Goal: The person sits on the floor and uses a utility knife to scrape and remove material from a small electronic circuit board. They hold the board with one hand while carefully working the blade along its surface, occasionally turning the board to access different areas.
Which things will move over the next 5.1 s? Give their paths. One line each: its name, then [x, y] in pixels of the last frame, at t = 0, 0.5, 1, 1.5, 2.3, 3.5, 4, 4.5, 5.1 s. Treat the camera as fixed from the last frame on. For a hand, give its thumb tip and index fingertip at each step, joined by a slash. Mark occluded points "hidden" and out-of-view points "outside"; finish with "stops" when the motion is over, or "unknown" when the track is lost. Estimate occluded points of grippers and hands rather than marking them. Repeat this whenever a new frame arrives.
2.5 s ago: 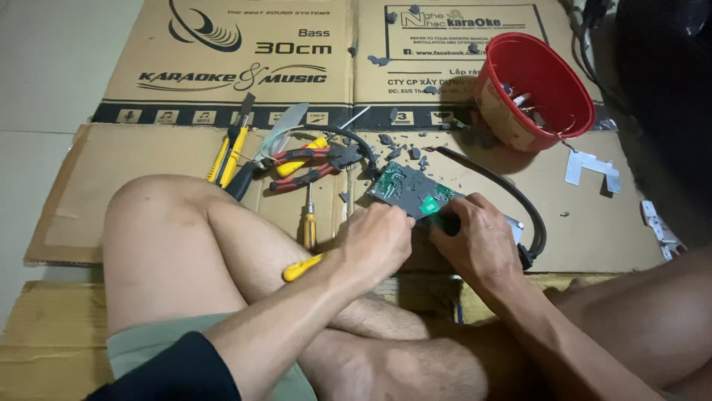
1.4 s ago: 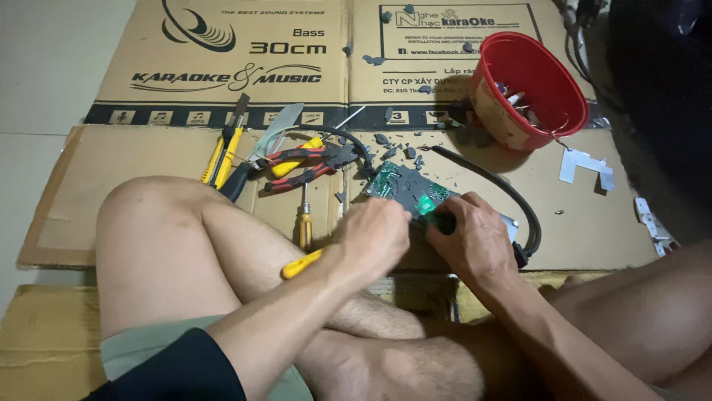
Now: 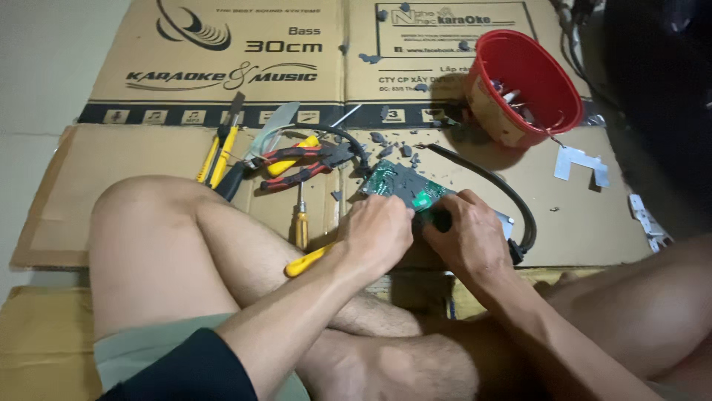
yellow-handled knife: [308, 261] [305, 260] [304, 259] [307, 257] [298, 258] hidden [293, 265] [292, 263] hidden
left hand: [412, 213]/[399, 228] [405, 203]/[393, 218] [407, 218]/[394, 232] [401, 200]/[390, 212] [379, 218]/[377, 219] [373, 227]/[373, 226] [382, 229]/[378, 225] [379, 229]/[377, 220] [379, 222]/[378, 224]
right hand: [428, 228]/[434, 212] [428, 229]/[435, 213] [426, 231]/[433, 213] [432, 229]/[433, 215] [424, 225]/[420, 210] stops

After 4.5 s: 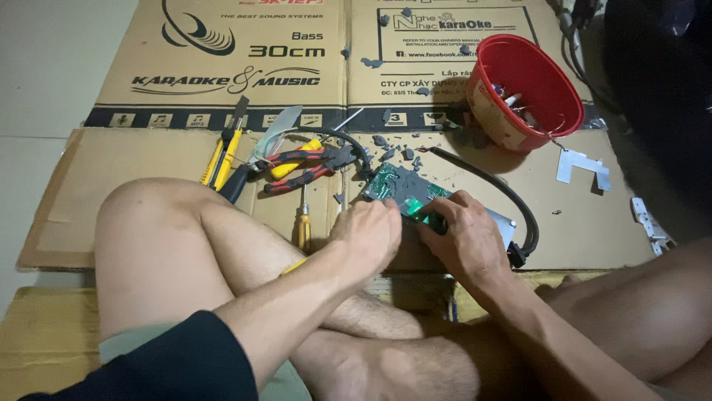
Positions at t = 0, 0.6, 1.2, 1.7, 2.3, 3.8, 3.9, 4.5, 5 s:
left hand: [380, 232]/[378, 223] [381, 225]/[379, 228] [390, 229]/[383, 226] [385, 220]/[382, 216] [387, 223]/[381, 224] [396, 206]/[383, 231] [393, 202]/[383, 224] [405, 213]/[391, 232] [406, 207]/[389, 220]

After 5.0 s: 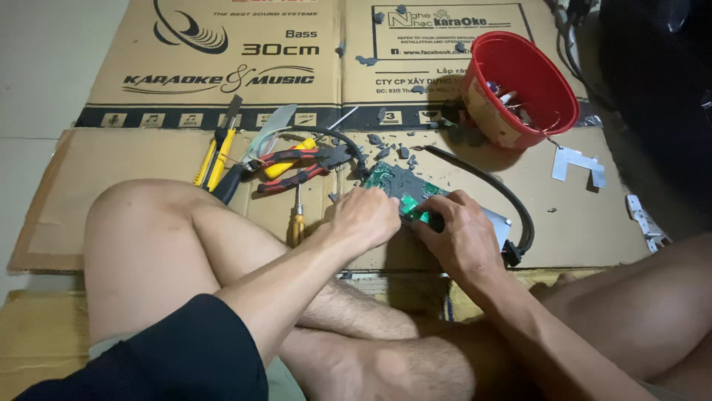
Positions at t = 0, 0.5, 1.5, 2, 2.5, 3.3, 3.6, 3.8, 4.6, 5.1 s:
left hand: [400, 206]/[383, 219] [402, 212]/[389, 225] [393, 206]/[378, 234] [387, 202]/[374, 208] [378, 194]/[366, 200] [378, 195]/[367, 202] [377, 202]/[367, 209] [377, 197]/[368, 203] [373, 197]/[364, 204] [375, 204]/[365, 212]
right hand: [414, 225]/[417, 212] [416, 226]/[416, 212] [420, 227]/[417, 213] [418, 227]/[414, 211] [416, 212]/[406, 202] stops

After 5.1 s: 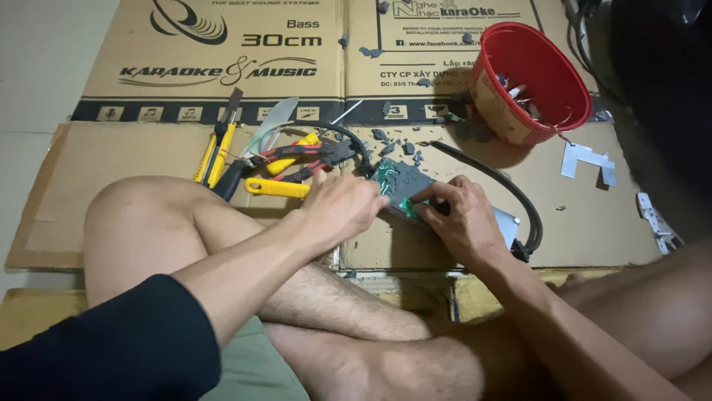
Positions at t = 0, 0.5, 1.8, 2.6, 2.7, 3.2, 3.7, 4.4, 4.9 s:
yellow-handled knife: [280, 188] [283, 193] [282, 201] [288, 207] [286, 210] [281, 209] [293, 212] stops
left hand: [381, 200]/[371, 208] [387, 206]/[377, 211] [383, 203]/[375, 212] [391, 205]/[378, 216] [391, 204]/[378, 218] [386, 194]/[374, 203] [397, 206]/[382, 215] [400, 211]/[383, 224] [394, 212]/[381, 226]
right hand: [422, 208]/[415, 198] [421, 208]/[416, 200] [426, 203]/[416, 194] [427, 213]/[428, 201] [429, 213]/[430, 201] [424, 213]/[428, 200] [427, 212]/[432, 199] [426, 214]/[432, 201] [437, 219]/[439, 201]

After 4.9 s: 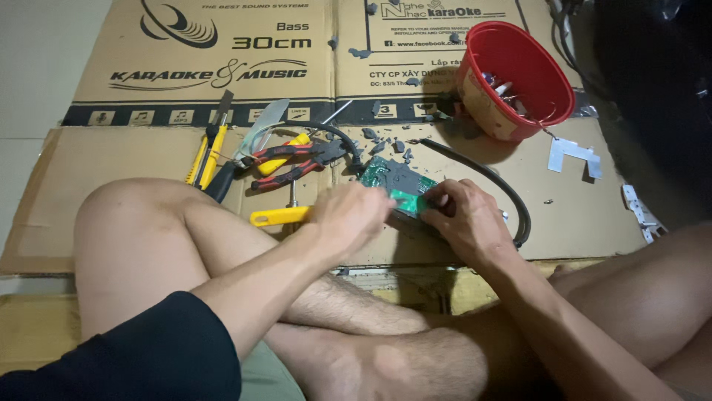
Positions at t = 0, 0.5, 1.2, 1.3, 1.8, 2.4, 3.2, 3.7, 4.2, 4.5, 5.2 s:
yellow-handled knife: [283, 215] [286, 212] [277, 210] [281, 211] [278, 211] [284, 214] [260, 197] [284, 192] stops
small green circuit board: [406, 202] [409, 203] [409, 203] [407, 202] [406, 202] [406, 202] [425, 196] [409, 186] [406, 192] [402, 195] [418, 187]
left hand: [384, 209]/[372, 224] [386, 201]/[372, 211] [379, 200]/[367, 212] [388, 207]/[373, 215] [382, 204]/[369, 218] [386, 208]/[373, 214] [348, 184]/[335, 177] [424, 191]/[413, 197] [406, 190]/[394, 183] [382, 174]/[391, 191] [409, 197]/[397, 196]
right hand: [426, 215]/[428, 198] [422, 215]/[427, 199] [423, 215]/[428, 199] [424, 214]/[427, 200] [425, 216]/[427, 201] [425, 214]/[426, 199] [426, 207]/[427, 196] [423, 194]/[424, 198] [421, 197]/[420, 200] [421, 197]/[418, 200] [431, 190]/[429, 197]

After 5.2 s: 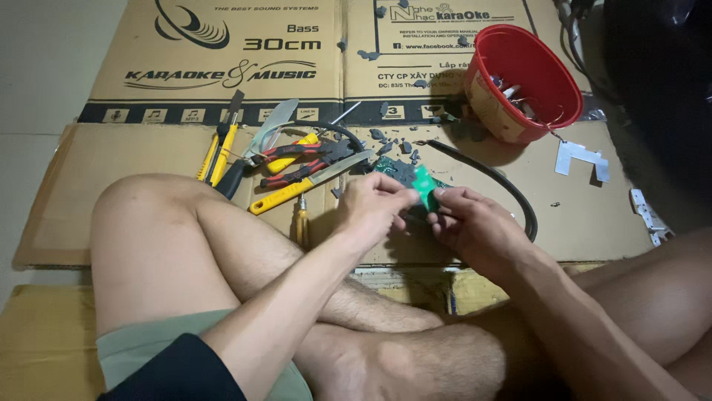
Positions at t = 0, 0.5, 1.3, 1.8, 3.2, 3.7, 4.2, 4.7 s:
yellow-handled knife: [293, 190] [293, 190] [345, 166] hidden [298, 242] [304, 241] [406, 192] [398, 171]
left hand: [415, 197]/[403, 196] [406, 203]/[417, 212] [322, 191]/[326, 183] [394, 199]/[388, 208] [396, 211]/[385, 222] [400, 205]/[388, 216] [404, 200]/[391, 214] [389, 184]/[375, 199]

